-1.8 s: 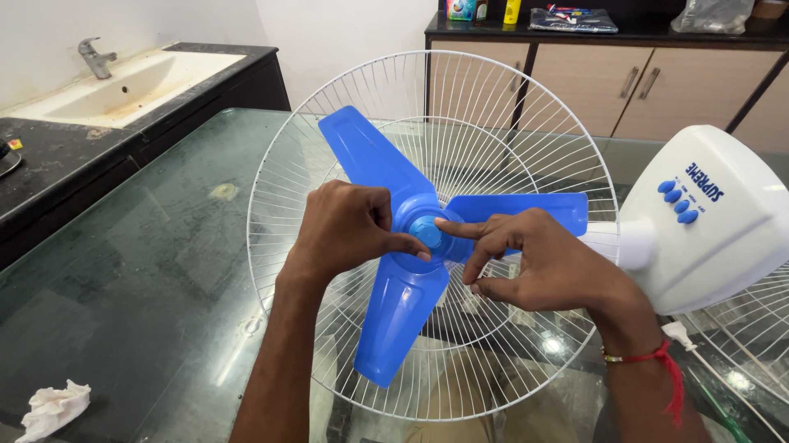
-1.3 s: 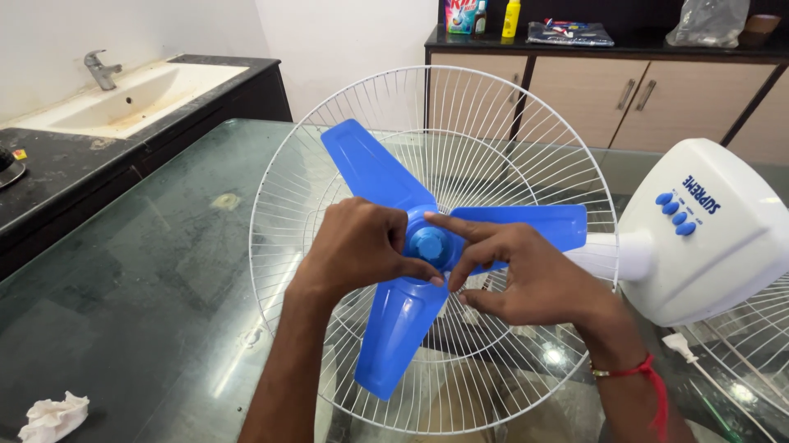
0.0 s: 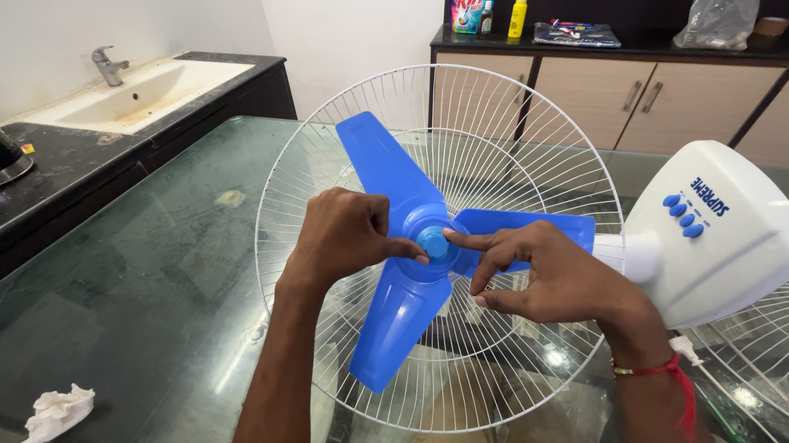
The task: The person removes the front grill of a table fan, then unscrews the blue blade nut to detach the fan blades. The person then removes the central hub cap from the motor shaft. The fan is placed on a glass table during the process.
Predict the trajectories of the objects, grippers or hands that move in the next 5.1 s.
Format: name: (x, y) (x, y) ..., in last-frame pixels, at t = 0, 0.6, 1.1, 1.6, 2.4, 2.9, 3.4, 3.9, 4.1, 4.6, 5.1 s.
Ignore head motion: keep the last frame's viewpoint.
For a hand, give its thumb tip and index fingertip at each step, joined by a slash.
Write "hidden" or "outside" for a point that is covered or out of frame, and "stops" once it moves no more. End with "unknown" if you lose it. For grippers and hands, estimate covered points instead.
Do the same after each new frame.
left hand: (422, 262)/(373, 242) (429, 271)/(391, 245) (426, 270)/(396, 245) (419, 253)/(394, 244) (428, 259)/(408, 226) stops
right hand: (483, 309)/(484, 298) (449, 279)/(427, 222) (454, 273)/(434, 230) (459, 251)/(452, 213) (449, 258)/(441, 237) (447, 269)/(434, 233) (452, 270)/(440, 238) (450, 271)/(437, 236) (452, 267)/(441, 237) (446, 280)/(437, 232) (448, 279)/(438, 235)

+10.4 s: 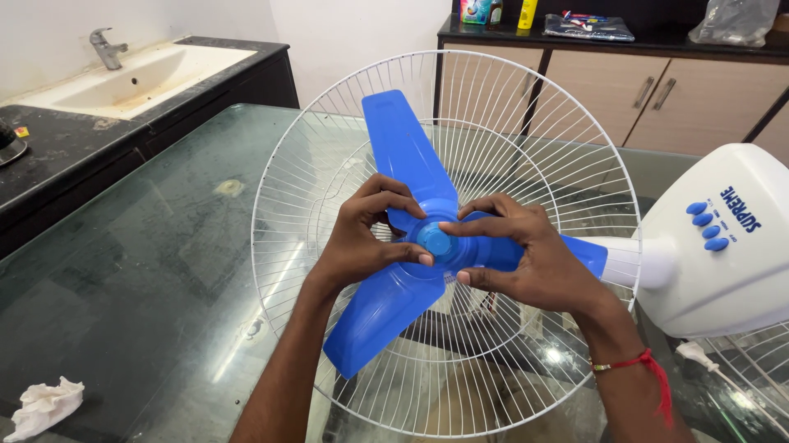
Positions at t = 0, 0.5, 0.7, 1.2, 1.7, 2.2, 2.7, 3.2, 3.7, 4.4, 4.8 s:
left hand: (431, 264)/(422, 219) (428, 262)/(421, 218) (432, 266)/(423, 216) (425, 246)/(418, 211) (431, 262)/(421, 215) (425, 247)/(420, 214) (430, 258)/(422, 213) (426, 251)/(420, 215) (428, 254)/(421, 215) (432, 262)/(423, 214) (425, 239)/(421, 214)
right hand: (456, 288)/(442, 235) (457, 279)/(454, 217) (453, 294)/(442, 221) (464, 281)/(454, 244) (456, 289)/(443, 231) (464, 280)/(457, 241) (458, 286)/(445, 234) (460, 278)/(456, 225) (460, 283)/(450, 240) (457, 286)/(446, 232) (461, 279)/(462, 248)

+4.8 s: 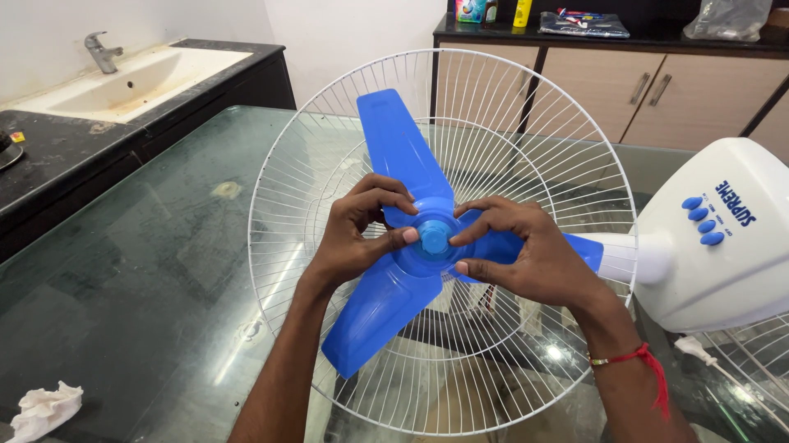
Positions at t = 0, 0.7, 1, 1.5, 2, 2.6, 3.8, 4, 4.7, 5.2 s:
left hand: (420, 239)/(415, 214) (423, 254)/(416, 214) (422, 259)/(414, 213) (422, 256)/(414, 212) (429, 262)/(417, 210) (425, 265)/(415, 216) (421, 249)/(414, 215) (420, 247)/(414, 214) (421, 247)/(415, 214) (422, 256)/(414, 214)
right hand: (456, 279)/(456, 247) (454, 282)/(447, 241) (448, 287)/(443, 220) (452, 287)/(442, 232) (449, 288)/(437, 232) (449, 289)/(442, 220) (452, 285)/(449, 244) (447, 284)/(452, 236) (451, 283)/(452, 243) (450, 288)/(447, 235)

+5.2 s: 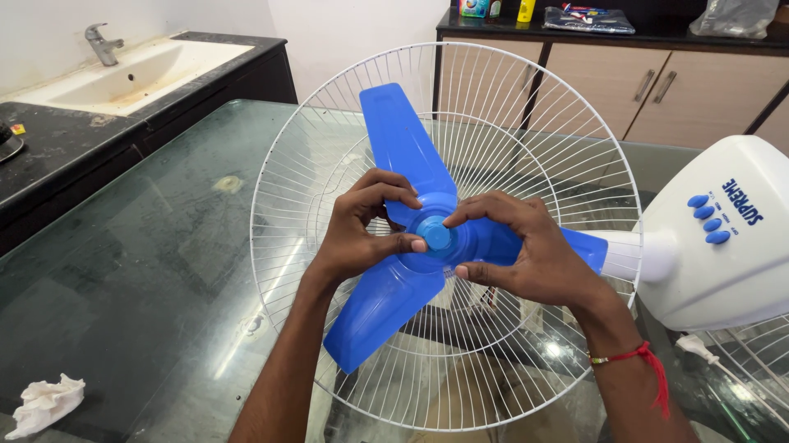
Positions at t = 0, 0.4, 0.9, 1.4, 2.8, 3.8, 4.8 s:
left hand: (425, 251)/(418, 208) (423, 242)/(417, 207) (423, 236)/(417, 207) (430, 258)/(421, 207) (408, 236)/(415, 208) (408, 250)/(416, 198) (407, 254)/(415, 200)
right hand: (454, 284)/(451, 231) (452, 281)/(457, 229) (453, 280)/(459, 241) (452, 287)/(442, 229) (424, 259)/(440, 222) (450, 260)/(434, 220) (438, 261)/(445, 183)

